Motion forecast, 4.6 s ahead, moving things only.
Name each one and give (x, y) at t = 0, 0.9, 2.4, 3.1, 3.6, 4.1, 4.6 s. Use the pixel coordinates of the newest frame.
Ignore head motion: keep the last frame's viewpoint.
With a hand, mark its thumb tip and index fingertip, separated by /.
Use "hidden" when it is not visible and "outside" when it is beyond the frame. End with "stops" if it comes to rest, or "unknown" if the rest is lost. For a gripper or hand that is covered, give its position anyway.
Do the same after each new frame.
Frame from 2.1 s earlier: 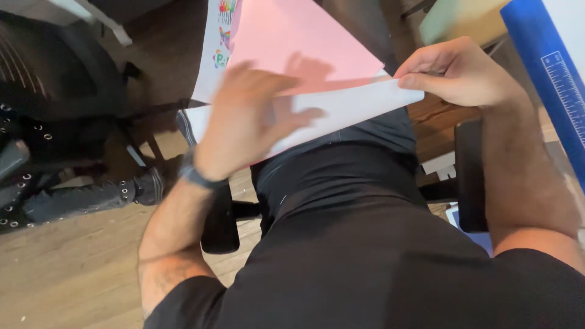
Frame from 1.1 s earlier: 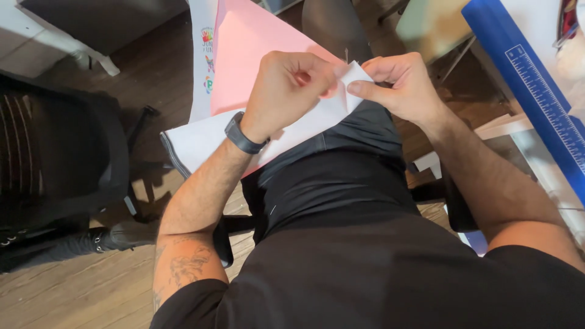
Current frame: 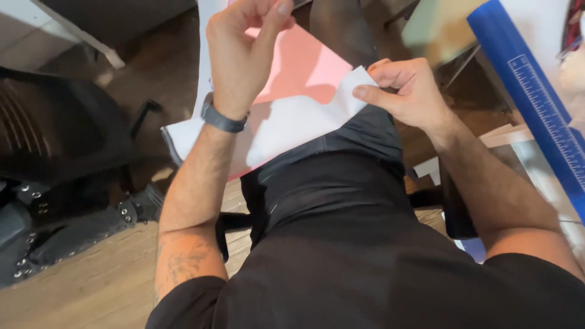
pink, white and black fabric with printed logos: (283, 78) (248, 76) (267, 90) (266, 89) stops
left hand: (285, 1)/(289, 4) (333, 88)/(328, 70) (329, 113)/(315, 133) (331, 113)/(319, 127) (334, 111)/(322, 126) (329, 107)/(326, 114) (332, 106)/(325, 115)
right hand: (360, 90)/(360, 87) (362, 88)/(369, 96) (373, 105)/(377, 102) (392, 90)/(392, 87) (369, 103)/(369, 99) (378, 103)/(383, 88) (381, 101)/(387, 97)

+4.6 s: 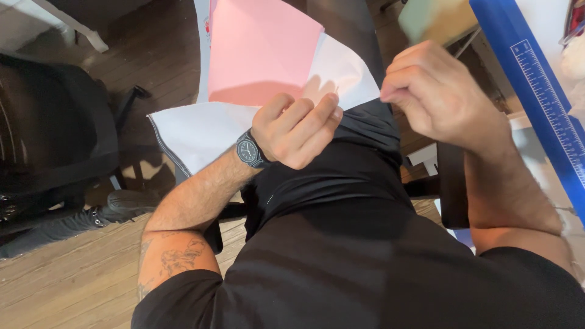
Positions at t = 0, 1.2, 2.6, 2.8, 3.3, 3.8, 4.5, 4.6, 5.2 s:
pink, white and black fabric with printed logos: (265, 78) (262, 75) (259, 75) (241, 50) (259, 74) (290, 69) (248, 71) (229, 69) (258, 75)
left hand: (331, 101)/(324, 110) (351, 109)/(354, 91) (351, 110)/(340, 106) (316, 83)/(307, 71) (346, 121)/(343, 116) (278, 65)/(270, 10) (331, 101)/(317, 94) (305, 79)/(300, 68) (341, 120)/(348, 114)
right hand: (382, 96)/(388, 92) (372, 97)/(368, 108) (365, 111)/(363, 116) (373, 108)/(369, 109) (371, 109)/(367, 109) (374, 110)/(370, 109) (369, 110)/(366, 109) (373, 105)/(371, 103) (371, 118)/(369, 77)

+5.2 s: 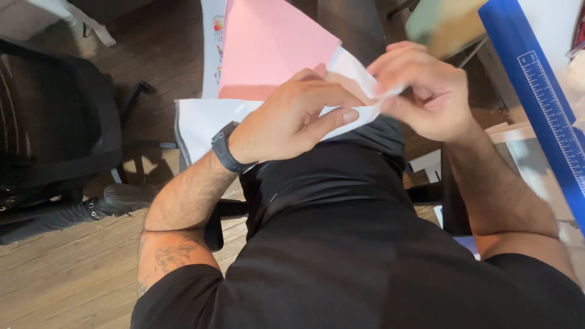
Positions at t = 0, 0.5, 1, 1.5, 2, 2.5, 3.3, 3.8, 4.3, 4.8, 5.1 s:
pink, white and black fabric with printed logos: (270, 71) (253, 67) (261, 73) (235, 74) (251, 67) (254, 75) (270, 78) (305, 64) (315, 63) (324, 60) (336, 49)
left hand: (351, 119)/(358, 113) (353, 101)/(363, 80) (357, 105)/(359, 93) (315, 74)/(314, 67) (360, 98)/(360, 84) (360, 103)/(354, 96) (330, 122)/(350, 118) (280, 136)/(253, 122) (360, 117)/(357, 104) (308, 109)/(302, 99) (295, 110)/(293, 109)
right hand: (381, 119)/(381, 78) (393, 87)/(389, 91) (381, 94)/(373, 93) (376, 98)/(372, 97) (403, 77)/(385, 77) (375, 99)/(364, 100) (385, 96)/(406, 114) (451, 50)/(472, 70) (437, 57)/(441, 36) (407, 88)/(406, 84) (407, 92)/(410, 89)

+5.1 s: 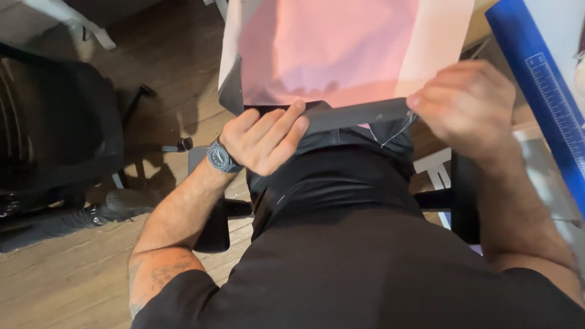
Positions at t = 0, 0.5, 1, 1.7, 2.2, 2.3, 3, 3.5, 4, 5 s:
pink, white and black fabric with printed logos: (338, 53) (339, 59) (333, 57) (335, 54) (339, 57) (342, 55) (339, 56) (350, 55) (343, 54) (336, 71)
left hand: (297, 115)/(294, 114) (368, 134)/(370, 111) (371, 138)/(379, 132) (356, 130)/(372, 114) (252, 66)/(253, 49) (260, 62)/(260, 12) (341, 123)/(337, 119) (279, 146)/(278, 83) (263, 99)/(253, 84) (260, 99)/(254, 89)
right hand: (411, 96)/(414, 94) (400, 104)/(402, 102) (391, 108)/(396, 104) (386, 114)/(385, 105) (390, 114)/(386, 108) (391, 112)/(389, 107) (384, 119)/(379, 108) (412, 96)/(416, 100) (483, 76)/(486, 67) (400, 99)/(392, 86)

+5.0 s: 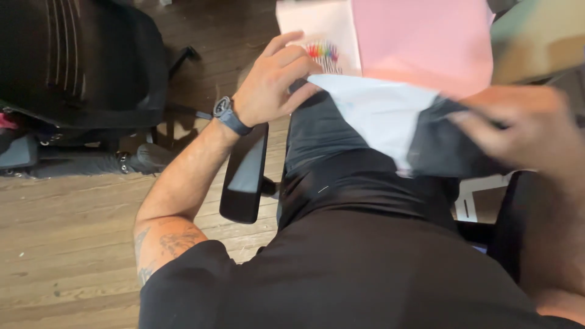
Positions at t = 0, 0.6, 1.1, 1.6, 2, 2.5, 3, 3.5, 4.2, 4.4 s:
pink, white and black fabric with printed logos: (402, 78) (445, 95) (447, 21) (363, 65) (378, 65) (261, 28) stops
pink fabric with white panel: hidden hidden hidden hidden outside outside (401, 27) (393, 30) (391, 20) (398, 25)

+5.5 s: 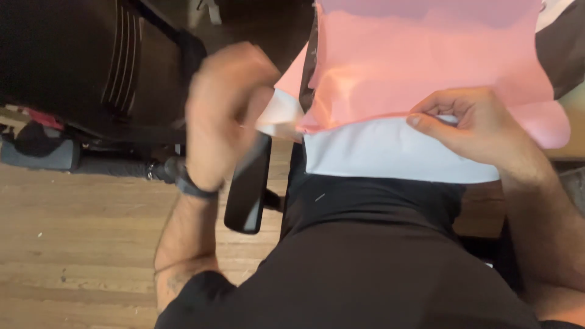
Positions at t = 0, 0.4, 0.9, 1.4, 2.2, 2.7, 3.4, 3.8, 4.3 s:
pink fabric with white panel: (425, 78) (426, 81) (418, 79) (411, 71) (411, 72) (387, 80) (365, 77) (373, 82) (351, 81)
left hand: (265, 95)/(261, 66) (335, 131)/(344, 113) (338, 121)/(328, 120) (338, 125)/(325, 126) (339, 124)/(327, 125) (284, 99)/(281, 92) (430, 152)/(425, 125) (399, 70)/(399, 53) (433, 125)/(439, 123)
right hand: (415, 121)/(411, 120) (397, 125)/(388, 95) (344, 145)/(355, 125) (379, 106)/(379, 103) (378, 118)/(379, 109) unknown

